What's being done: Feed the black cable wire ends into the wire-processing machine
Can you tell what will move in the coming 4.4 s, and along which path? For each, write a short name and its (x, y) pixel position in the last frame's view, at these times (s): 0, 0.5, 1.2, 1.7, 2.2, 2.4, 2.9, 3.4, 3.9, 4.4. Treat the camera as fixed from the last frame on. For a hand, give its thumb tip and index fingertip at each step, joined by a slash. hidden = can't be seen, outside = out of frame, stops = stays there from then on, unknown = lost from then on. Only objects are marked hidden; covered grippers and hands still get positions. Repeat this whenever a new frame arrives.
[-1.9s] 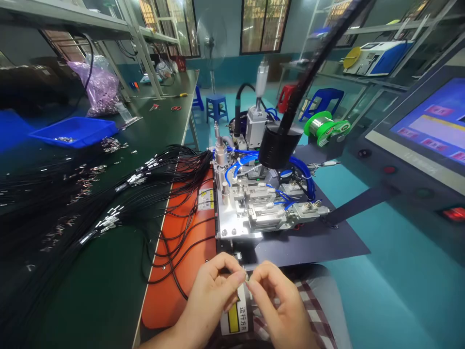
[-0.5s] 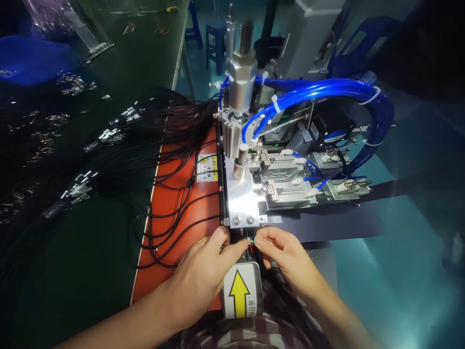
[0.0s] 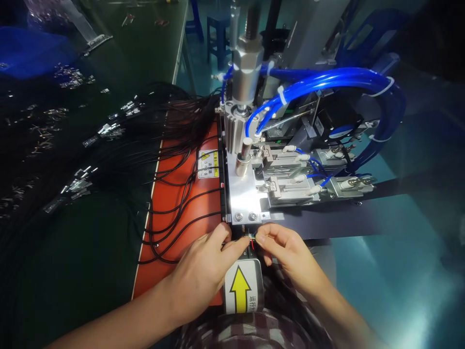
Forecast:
black cable with colored wire ends: (251, 238) (251, 238) (251, 238) (251, 238) (251, 238) (251, 237) (257, 272) (251, 264) stops
left hand: (226, 252)/(250, 238) (226, 254)/(250, 239) (229, 253)/(250, 238) (230, 254)/(250, 239) (227, 254)/(249, 239) (227, 255)/(250, 238) (259, 274)/(259, 276) (251, 259)/(244, 272) stops
right hand: (255, 232)/(259, 244) (255, 233)/(259, 243) (255, 232)/(259, 246) (254, 232)/(260, 249) (254, 232)/(260, 248) (255, 233)/(261, 248) (262, 270)/(266, 285) (254, 265)/(256, 273) (252, 265)/(254, 273) (257, 262)/(257, 276)

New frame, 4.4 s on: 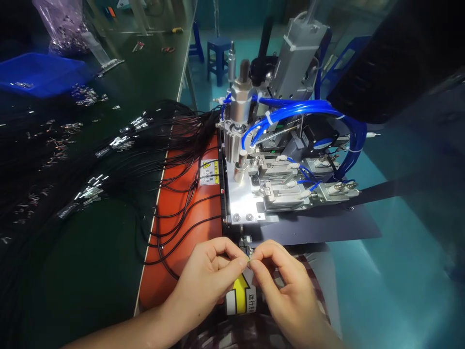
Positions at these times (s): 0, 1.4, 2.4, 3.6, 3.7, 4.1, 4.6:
black cable with colored wire ends: (248, 260) (249, 241) stops
left hand: (250, 254)/(243, 267) (232, 250)/(248, 245) (233, 251)/(247, 242) (233, 252)/(244, 248) stops
right hand: (255, 258)/(255, 271) (255, 236)/(259, 247) (254, 235)/(258, 246) (257, 235)/(257, 245) (257, 234)/(257, 244) (252, 235)/(253, 241) (256, 234)/(255, 243)

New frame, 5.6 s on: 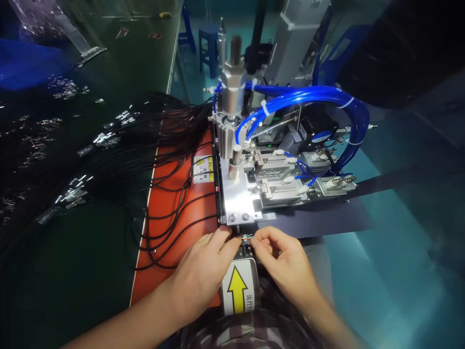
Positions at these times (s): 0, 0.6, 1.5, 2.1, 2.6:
black cable with colored wire ends: (246, 240) (245, 239) (246, 240) (228, 246) (227, 247)
left hand: (227, 253)/(241, 243) (227, 252)/(243, 243) (226, 258)/(243, 243) (197, 281)/(208, 249) (195, 275)/(197, 244)
right hand: (254, 239)/(255, 248) (249, 230)/(251, 242) (252, 228)/(254, 245) (250, 232)/(251, 245) (255, 234)/(253, 247)

